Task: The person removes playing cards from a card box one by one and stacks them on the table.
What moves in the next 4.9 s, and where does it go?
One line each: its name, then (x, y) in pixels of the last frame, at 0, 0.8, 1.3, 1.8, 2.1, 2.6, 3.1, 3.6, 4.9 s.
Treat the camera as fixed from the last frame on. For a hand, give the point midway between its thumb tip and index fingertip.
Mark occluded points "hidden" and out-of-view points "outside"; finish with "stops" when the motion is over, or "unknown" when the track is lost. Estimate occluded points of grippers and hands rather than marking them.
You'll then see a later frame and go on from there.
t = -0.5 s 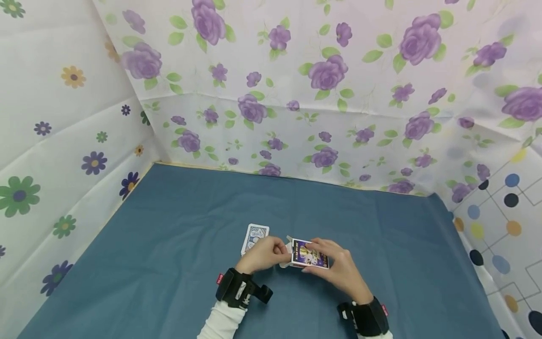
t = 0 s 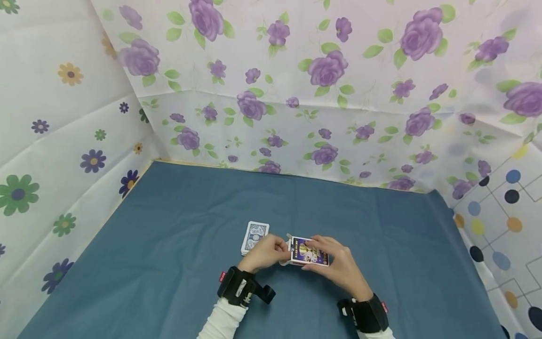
blue-backed playing card: (290, 247) (282, 241) (268, 237) (255, 221) (249, 217) (250, 233) (255, 236) stops
left hand: (285, 255) (270, 242) (256, 229) (243, 219) (235, 214) (241, 221) (246, 223) (246, 222) (286, 247)

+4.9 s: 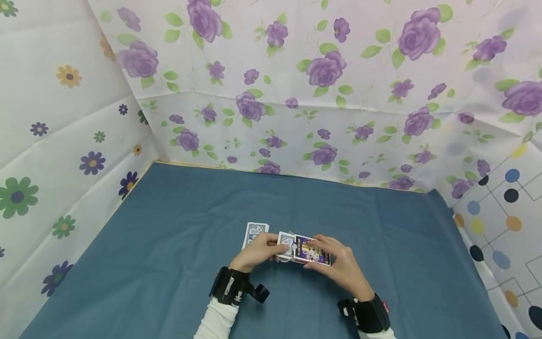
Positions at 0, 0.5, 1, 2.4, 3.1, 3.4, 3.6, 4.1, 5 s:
blue-backed playing card: (288, 245) (280, 241) (259, 235) (252, 239) stops
left hand: (285, 248) (271, 239) (251, 225) (244, 227) (257, 224) (286, 247) (287, 251) (286, 255) (268, 242)

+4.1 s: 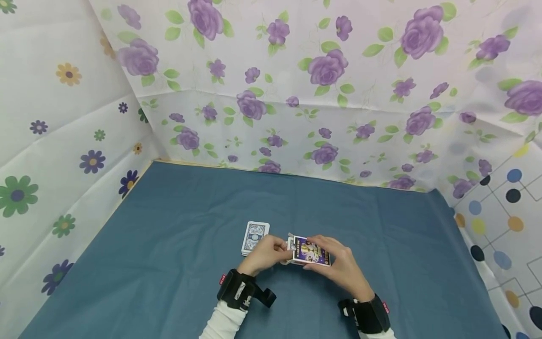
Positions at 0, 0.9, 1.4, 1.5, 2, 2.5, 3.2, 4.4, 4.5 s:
blue-backed playing card: (290, 247) (284, 245) (275, 239) (269, 242) (253, 238) stops
left hand: (287, 254) (268, 242) (260, 227) (257, 225) (244, 224) (241, 224) (245, 224) (268, 229) (280, 239)

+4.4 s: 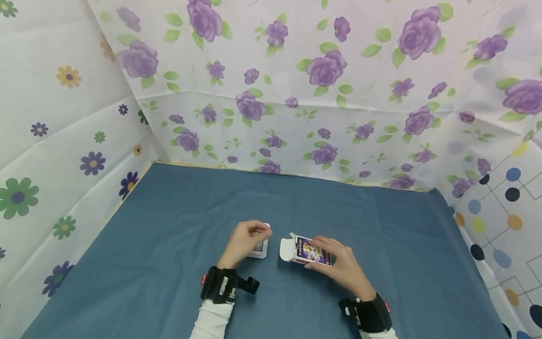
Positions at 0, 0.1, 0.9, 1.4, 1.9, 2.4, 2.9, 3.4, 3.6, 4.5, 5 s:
blue-backed playing card: hidden hidden (289, 245) (276, 234) (255, 231) (239, 236) (254, 236) stops
left hand: (267, 229) (280, 239) (285, 250) (264, 232) (245, 222) (233, 221) (244, 219) (245, 222) (245, 223) (273, 226) (289, 237)

